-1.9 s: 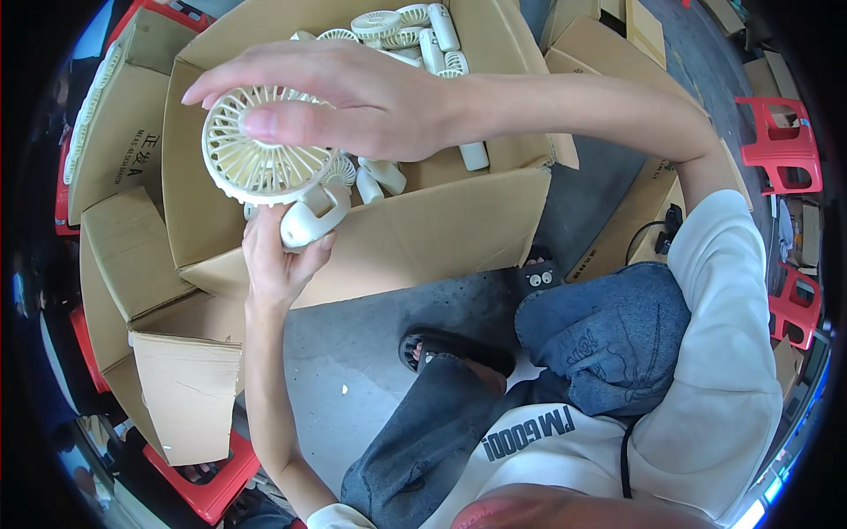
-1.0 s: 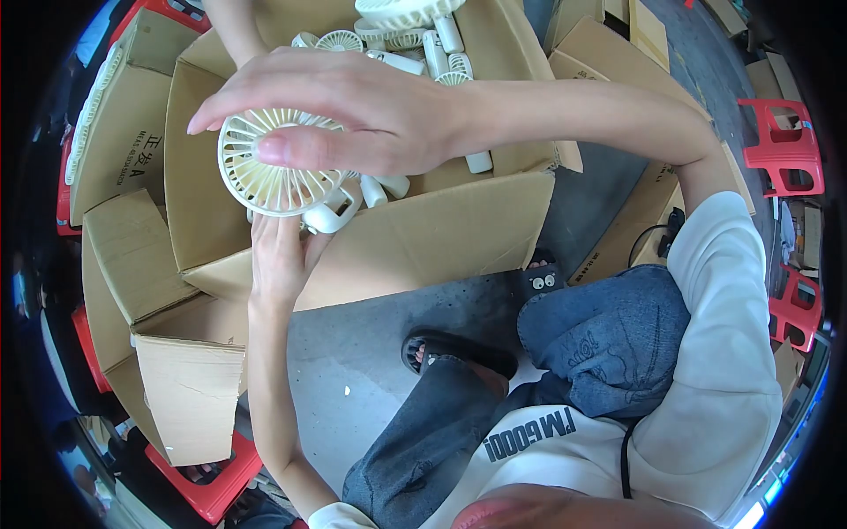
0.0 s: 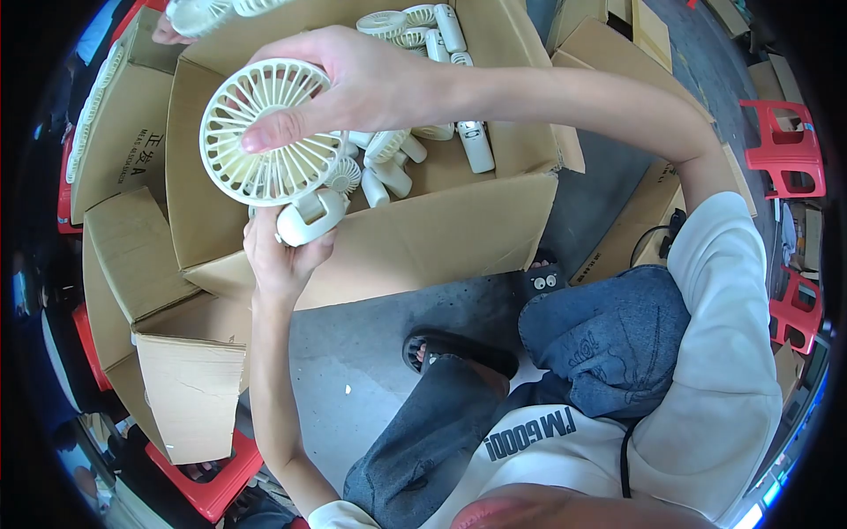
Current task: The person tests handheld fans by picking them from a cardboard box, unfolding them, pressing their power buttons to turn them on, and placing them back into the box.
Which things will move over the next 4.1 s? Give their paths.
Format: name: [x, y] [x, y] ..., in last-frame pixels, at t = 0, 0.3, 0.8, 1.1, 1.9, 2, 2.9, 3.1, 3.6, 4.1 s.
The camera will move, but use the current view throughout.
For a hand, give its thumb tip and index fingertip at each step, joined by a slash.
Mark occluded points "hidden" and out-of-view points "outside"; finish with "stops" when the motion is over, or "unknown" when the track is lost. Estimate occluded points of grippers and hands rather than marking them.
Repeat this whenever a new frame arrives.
white folding handheld fan: [283, 165] [277, 152] [275, 147] [280, 148] [283, 151] [288, 147] [288, 149] [266, 139] [242, 125] [262, 124]
left hand: [333, 223]/[301, 187] [320, 213]/[288, 171] [321, 198]/[295, 166] [311, 175]/[311, 163] [308, 178]/[307, 163] [309, 176]/[310, 164] [301, 168]/[310, 162] [277, 161]/[294, 155] [255, 155]/[278, 139] [285, 141]/[305, 125]
right hand: [249, 157]/[246, 122] [244, 151]/[246, 91] [243, 127]/[224, 36] [256, 136]/[216, 20] [255, 152]/[194, 94] [252, 140]/[193, 84] [259, 139]/[190, 86] [254, 118]/[179, 51] [248, 64]/outside [222, 106]/[168, 48]

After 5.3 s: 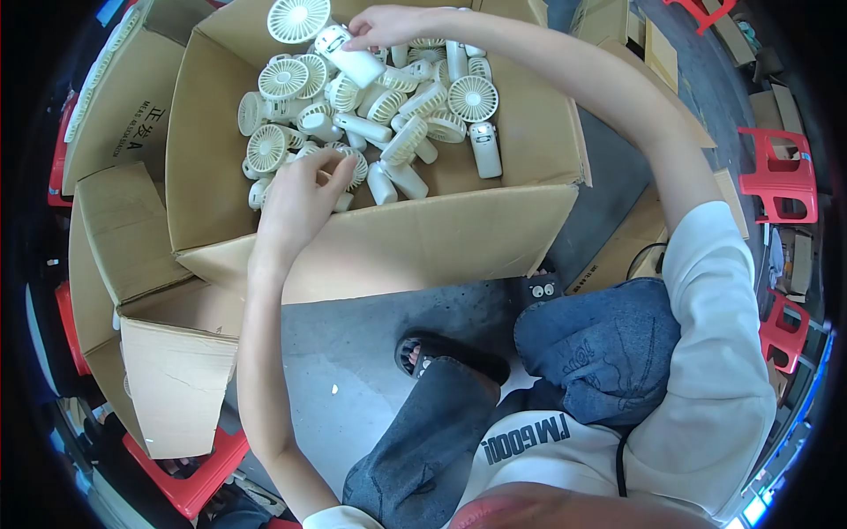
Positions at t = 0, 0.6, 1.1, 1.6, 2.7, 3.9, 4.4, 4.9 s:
white folding handheld fan: [324, 38] [338, 50] [362, 86] stops
white folding handheld fan: [402, 157] [402, 157] [406, 157] [406, 152] [318, 118] [331, 108] [316, 117] [280, 103]
left hand: [339, 147]/[333, 150] [362, 165]/[354, 174] [360, 164]/[352, 170] [350, 155]/[343, 154] [346, 180]/[343, 141] [326, 148]/[351, 129] [337, 150]/[349, 133] [298, 132]/[316, 107]
right hand: [340, 52]/[347, 43] [343, 65]/[361, 62] [426, 159]/[412, 142] [423, 144]/[414, 122] [302, 83]/[276, 98] [342, 24]/outside [305, 60]/[280, 0] [292, 67]/outside

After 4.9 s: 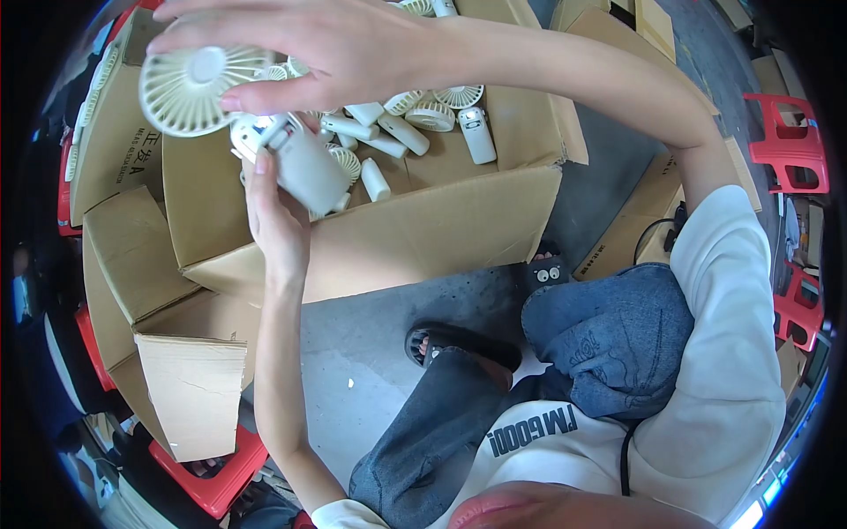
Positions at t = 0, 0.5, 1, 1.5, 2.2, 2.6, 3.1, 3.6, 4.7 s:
white folding handheld fan: [245, 124] [220, 132] [317, 59] [395, 51] [400, 69] hidden hidden hidden hidden
white folding handheld fan: [361, 173] [361, 173] [361, 173] [361, 173] [361, 173] [361, 173] [354, 170] [285, 99] [222, 106]
left hand: [265, 150]/[284, 120] [268, 130]/[243, 103] [318, 151]/[309, 142] [337, 166]/[335, 167] [343, 170]/[341, 179] [298, 170]/[292, 179] [298, 171]/[296, 178] [304, 150]/[265, 131] [257, 148]/[277, 131]
right hand: [228, 103]/[173, 21] [293, 138]/[266, 92] [374, 55]/[351, 31] [440, 47]/[416, 32] [439, 76]/[441, 67] [354, 121]/[347, 118] [346, 176]/[333, 161] [282, 104]/[285, 63] [199, 94]/[190, 71]

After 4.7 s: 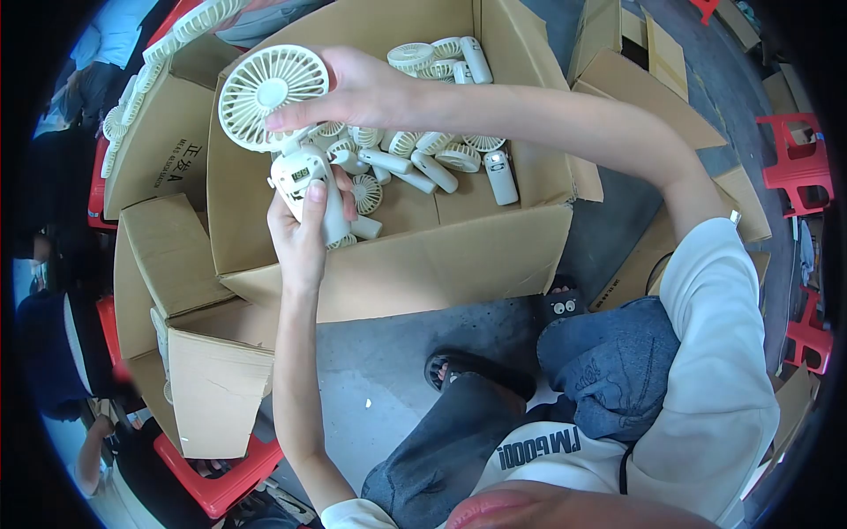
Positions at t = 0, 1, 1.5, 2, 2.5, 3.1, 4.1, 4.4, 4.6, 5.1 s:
white folding handheld fan: [290, 143] [286, 157] [284, 148] [287, 162] [283, 157] [271, 165] [289, 168] stops
left hand: [315, 181]/[330, 167] [321, 190]/[325, 172] [312, 177]/[328, 169] [314, 193]/[327, 181] [300, 188]/[326, 173] [286, 206]/[292, 182] [304, 198]/[320, 167] [306, 196]/[329, 174] [307, 193]/[332, 178] [308, 196]/[325, 160]
right hand: [269, 129]/[254, 103] [261, 105]/[253, 107] [255, 117]/[257, 63] [258, 112]/[250, 104] [263, 137]/[250, 111] [289, 232]/[290, 199] [254, 113]/[232, 63] [249, 137]/[233, 76] [252, 133]/[236, 77] [247, 130]/[233, 79]

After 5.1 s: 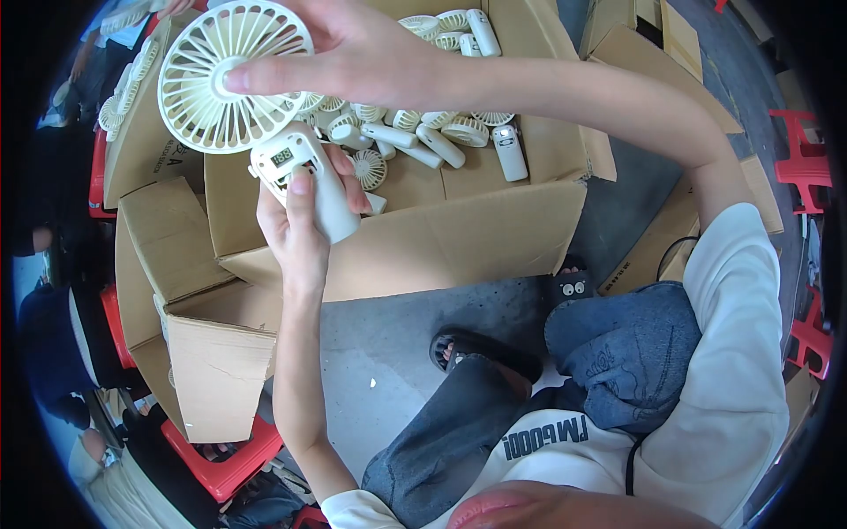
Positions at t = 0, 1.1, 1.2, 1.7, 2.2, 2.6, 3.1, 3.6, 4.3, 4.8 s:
white folding handheld fan: [270, 132] [268, 137] [268, 139] [270, 136] [274, 138] [278, 139] [278, 143] [285, 138] [301, 99] [399, 52]
left hand: [298, 169]/[318, 130] [300, 171]/[314, 131] [302, 172]/[314, 132] [302, 170]/[316, 130] [299, 170]/[321, 143] [306, 173]/[323, 136] [306, 170]/[330, 155] [312, 171]/[333, 153] [309, 122]/[324, 110] [403, 184]/[389, 209]
right hand: [225, 98]/[214, 49] [230, 103]/[229, 42] [228, 106]/[222, 40] [229, 103]/[218, 33] [235, 102]/[224, 26] [241, 73]/[223, 17] [247, 83]/[223, 23] [248, 84]/[217, 23] [304, 81]/[310, 82] [395, 57]/[409, 48]

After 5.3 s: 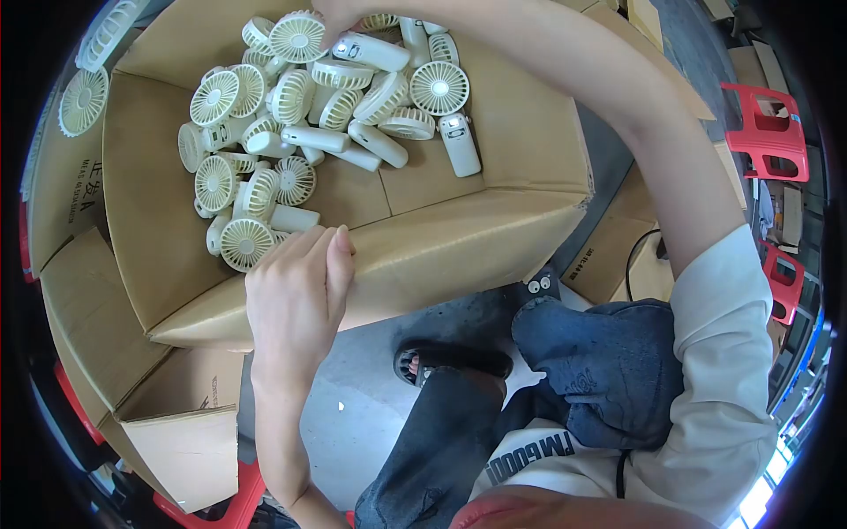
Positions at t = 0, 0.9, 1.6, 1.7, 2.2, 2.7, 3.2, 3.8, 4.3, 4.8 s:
white folding handheld fan: [240, 242] [235, 245] [203, 281] [204, 285] [192, 268] [201, 260] [169, 296] [153, 340] [172, 318] [154, 370]
left hand: [344, 232]/[332, 264] [338, 241]/[327, 268] [129, 301]/[131, 212] [141, 317]/[142, 206] [238, 246]/[158, 217] [243, 232]/[174, 207] [241, 254]/[246, 221] [203, 241]/[234, 215] [222, 233]/[263, 206] [203, 233]/[249, 206]
right hand: [331, 44]/[331, 24] [253, 252]/[239, 218] [227, 238]/[183, 206] [229, 233]/[179, 199] [201, 230]/[182, 180] [212, 218]/[185, 160] [141, 143]/[119, 92] [65, 197]/[60, 138] [52, 145]/[67, 114] unknown

